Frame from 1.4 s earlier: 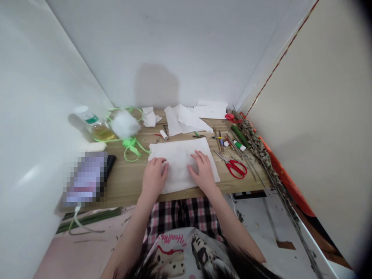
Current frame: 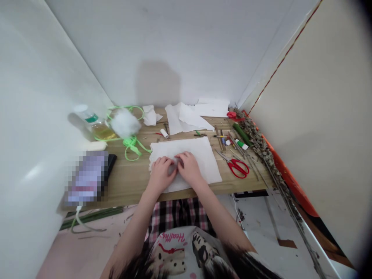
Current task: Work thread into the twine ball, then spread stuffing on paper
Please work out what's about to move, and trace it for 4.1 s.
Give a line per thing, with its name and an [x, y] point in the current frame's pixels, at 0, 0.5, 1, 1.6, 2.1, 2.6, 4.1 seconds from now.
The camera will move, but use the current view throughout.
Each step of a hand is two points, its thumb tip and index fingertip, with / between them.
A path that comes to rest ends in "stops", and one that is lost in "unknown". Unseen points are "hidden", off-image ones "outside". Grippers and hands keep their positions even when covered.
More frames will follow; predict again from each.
thin layer of white stuffing: [175, 162] [175, 162] [173, 158] [173, 156] [175, 154] [176, 155] [188, 160]
left hand: [175, 168]/[174, 167] [171, 167]/[170, 169] [167, 154]/[166, 150] [168, 153]/[168, 155] [174, 149]/[173, 151] [174, 146]/[172, 149] [181, 165]/[187, 152]
right hand: [180, 162]/[174, 159] [182, 160]/[177, 161] [180, 155]/[174, 152] [178, 153]/[177, 154] [179, 152]/[178, 154] [179, 152]/[178, 153] [199, 158]/[197, 147]

